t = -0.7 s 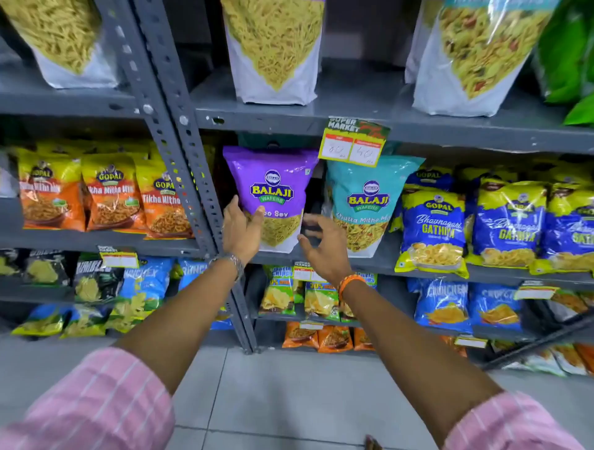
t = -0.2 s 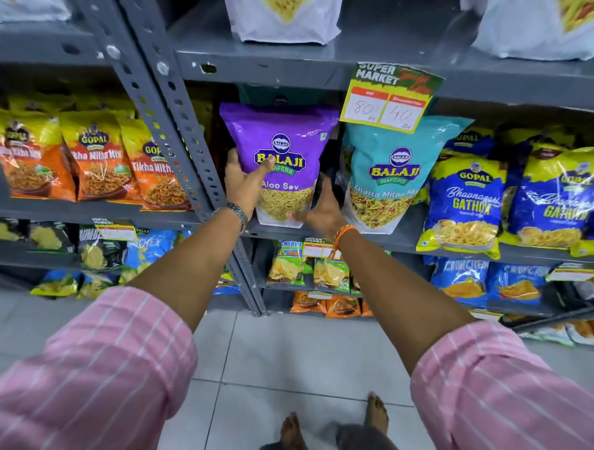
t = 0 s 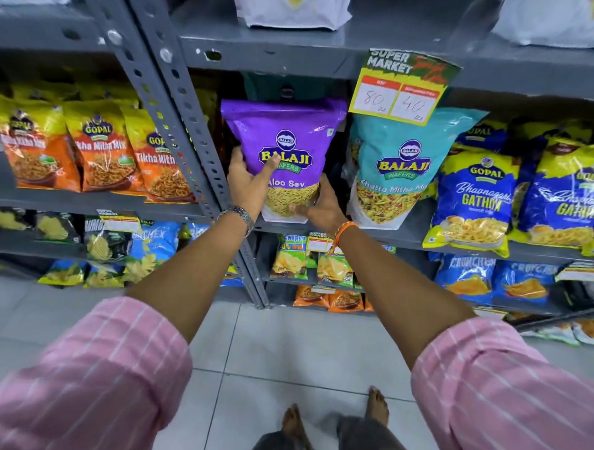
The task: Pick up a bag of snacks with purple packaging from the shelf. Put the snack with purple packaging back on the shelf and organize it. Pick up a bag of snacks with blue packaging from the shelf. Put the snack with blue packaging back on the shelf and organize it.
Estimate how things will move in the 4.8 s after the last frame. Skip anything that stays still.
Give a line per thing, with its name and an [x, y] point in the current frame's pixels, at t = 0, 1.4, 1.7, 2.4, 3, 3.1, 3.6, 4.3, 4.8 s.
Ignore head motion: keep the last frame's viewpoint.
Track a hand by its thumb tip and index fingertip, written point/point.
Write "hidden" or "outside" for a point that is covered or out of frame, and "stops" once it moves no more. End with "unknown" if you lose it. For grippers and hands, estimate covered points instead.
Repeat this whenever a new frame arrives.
purple Balaji Aloo Sev bag: [286, 162] outside outside outside stops
teal Balaji Khatta Mitha Mix bag: [548, 20] [548, 20] [548, 20] [548, 20] outside outside outside outside [284, 205]
left hand: [278, 158]/[259, 149] outside outside outside outside outside outside [562, 187]/[482, 47] [289, 280]/[257, 220]
right hand: [292, 213]/[308, 182] outside outside outside outside outside outside outside [311, 205]/[311, 189]

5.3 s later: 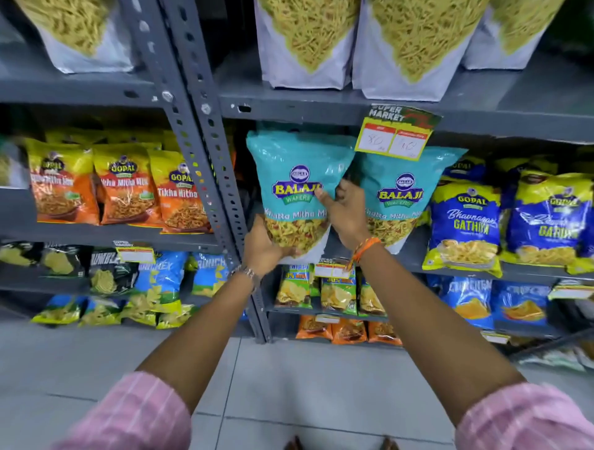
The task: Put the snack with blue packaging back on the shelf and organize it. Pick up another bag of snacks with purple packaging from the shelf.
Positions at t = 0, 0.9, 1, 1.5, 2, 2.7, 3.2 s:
purple Balaji Aloo Sev bag: [418, 32] [418, 32] [418, 32] [418, 32] [418, 32] outside outside
teal Balaji Khatta Mitha Mix bag: [298, 197] [296, 190] [295, 188] [300, 182] stops
left hand: [305, 253]/[273, 219] [293, 241]/[272, 206] [294, 240]/[272, 206] [313, 223]/[285, 185] [404, 62]/[357, 14] [454, 63]/[388, 11] [571, 49]/outside
right hand: [315, 190]/[318, 187] [313, 193]/[318, 184] [313, 194]/[318, 182] [349, 207]/[363, 186] outside outside outside

